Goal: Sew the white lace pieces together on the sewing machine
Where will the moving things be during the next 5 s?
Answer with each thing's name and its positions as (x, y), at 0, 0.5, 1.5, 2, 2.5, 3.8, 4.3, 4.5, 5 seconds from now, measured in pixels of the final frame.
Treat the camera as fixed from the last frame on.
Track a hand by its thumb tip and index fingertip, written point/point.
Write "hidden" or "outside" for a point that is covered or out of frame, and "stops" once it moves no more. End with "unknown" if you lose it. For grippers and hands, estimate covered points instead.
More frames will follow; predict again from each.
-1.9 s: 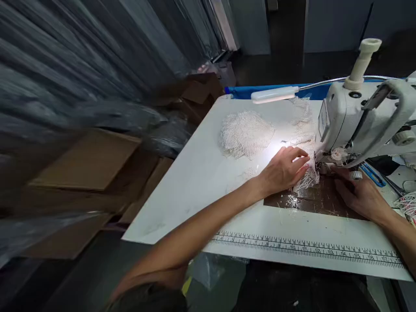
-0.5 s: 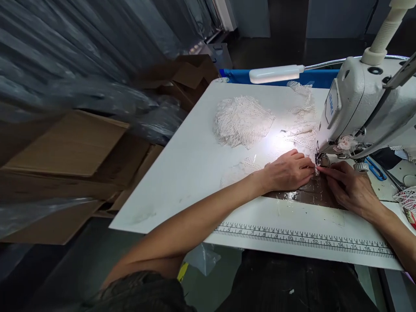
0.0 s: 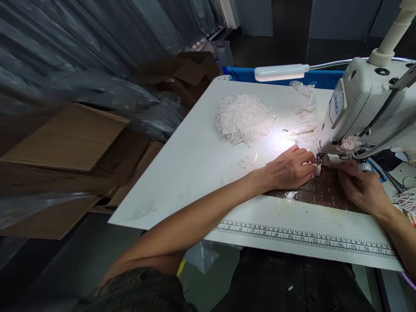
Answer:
white lace piece: (313, 161) (313, 157) (306, 153) (306, 152) (307, 160) (312, 154) (310, 153) (311, 153) (311, 149)
blue thread snips: (376, 170) (378, 160) hidden hidden hidden (370, 163) stops
left hand: (312, 170)/(310, 172) (306, 169)/(315, 179) (312, 162)/(310, 154) (310, 161)/(310, 151) (313, 168)/(307, 164) (316, 166)/(311, 169) (315, 171)/(312, 172) (313, 171)/(313, 172) (312, 173)/(312, 175)
right hand: (341, 172)/(328, 169) (376, 162)/(378, 173) (324, 165)/(325, 166) (321, 162)/(325, 162) unknown

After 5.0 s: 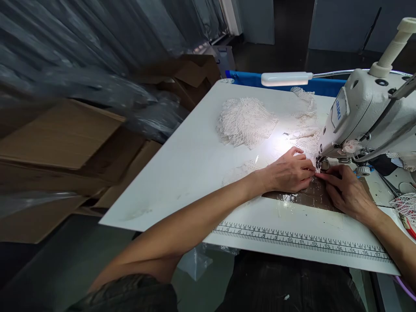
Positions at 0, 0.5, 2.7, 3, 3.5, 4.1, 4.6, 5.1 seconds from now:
white lace piece: hidden hidden (232, 189) (232, 189) (232, 189) (297, 224) (297, 190) (298, 188)
left hand: (312, 176)/(311, 179) (310, 177)/(311, 173) (260, 155)/(260, 153) (251, 168)/(251, 165) (248, 168)/(254, 158) (309, 233)/(324, 232) (278, 165)/(283, 155) (312, 153)/(313, 156)

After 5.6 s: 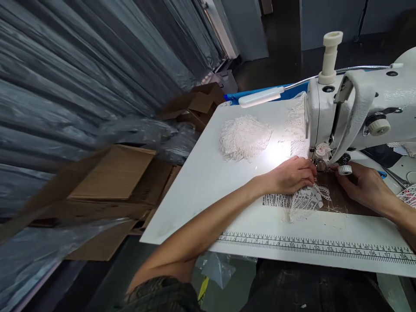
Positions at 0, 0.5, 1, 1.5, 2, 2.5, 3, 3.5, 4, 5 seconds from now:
white lace piece: (299, 198) (294, 197) (290, 190) (294, 184) (294, 185) (297, 181) (298, 181) (296, 182) (296, 178) (297, 177)
left hand: (314, 182)/(310, 184) (308, 188)/(306, 185) (309, 172)/(305, 170) (304, 195)/(300, 196) (303, 184)/(304, 184) (307, 194)/(307, 192) (306, 193)/(304, 194) stops
right hand: (337, 173)/(333, 177) (311, 190)/(312, 197) (299, 189)/(307, 186) (319, 182)/(308, 174) (323, 195)/(310, 192) (331, 185)/(316, 182) (321, 188)/(309, 180) (327, 185)/(312, 176) (321, 185)/(316, 173) (325, 186)/(312, 174)

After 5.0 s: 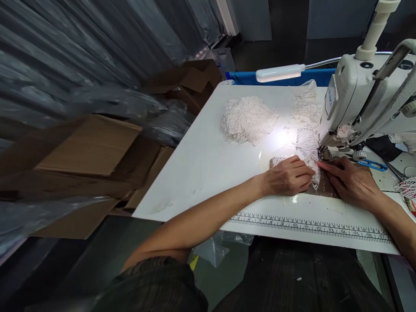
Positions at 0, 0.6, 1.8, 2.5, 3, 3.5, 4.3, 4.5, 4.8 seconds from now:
left hand: (313, 179)/(308, 180) (316, 188)/(308, 181) (316, 171)/(314, 160) (314, 169)/(317, 164) stops
right hand: (330, 173)/(317, 162) (328, 190)/(314, 179) (328, 178)/(313, 172) (331, 173)/(321, 168) (329, 176)/(317, 173) (329, 175)/(318, 171) (330, 175)/(314, 169) stops

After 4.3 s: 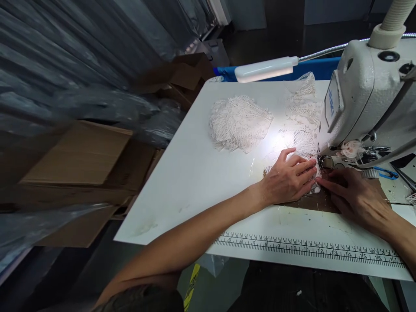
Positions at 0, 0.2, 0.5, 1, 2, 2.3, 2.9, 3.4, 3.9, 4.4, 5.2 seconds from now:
white lace piece: (304, 170) (303, 170) (303, 168) (304, 169) (304, 162) (308, 162) (307, 157) (309, 160) (309, 161) (307, 162) (304, 152)
blue thread snips: (384, 173) (384, 173) (384, 173) (384, 173) (384, 173) (384, 173) (384, 173) (384, 173) (373, 167) (362, 185) hidden
left hand: (314, 180)/(317, 172) (314, 180)/(316, 172) (314, 179)/(316, 172) (314, 180)/(315, 171) (318, 170)/(315, 162) (312, 179)/(312, 173) (315, 169)/(315, 172) (317, 176)/(313, 177) (318, 177)/(314, 180) (315, 175)/(319, 177) (312, 167)/(313, 145)
right hand: (333, 189)/(315, 181) (331, 188)/(316, 181) (330, 190)/(315, 181) (329, 192)/(316, 182) (334, 181)/(325, 164) (339, 180)/(334, 165) (328, 191)/(318, 180) (362, 180)/(345, 175) (374, 176)/(365, 163) (360, 189)/(364, 195) (319, 168)/(324, 169)

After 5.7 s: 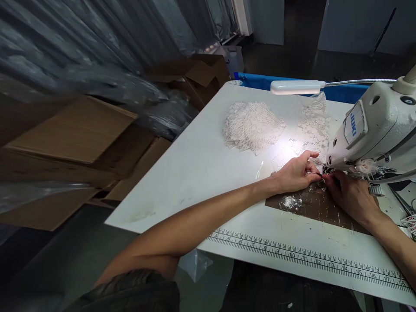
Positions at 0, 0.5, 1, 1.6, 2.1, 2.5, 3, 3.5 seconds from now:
white lace piece: (313, 163) (315, 178) (319, 170) (317, 167) (316, 164) (315, 160) (313, 155) (313, 153)
blue thread snips: hidden (339, 184) (381, 189) (381, 189) (381, 189) (381, 189) (381, 189) hidden
left hand: (318, 177)/(321, 157) (328, 194)/(324, 179) (323, 185)/(317, 186) (320, 184)/(319, 187) (318, 188)/(318, 188) (318, 190)/(319, 185) (316, 189)/(321, 178) (317, 189)/(321, 174)
right hand: (327, 177)/(329, 179) (339, 189)/(339, 188) (347, 182)/(340, 180) (336, 196)/(324, 186) (336, 197)/(322, 188) (333, 195)/(323, 183) (338, 194)/(329, 182) (361, 182)/(356, 177)

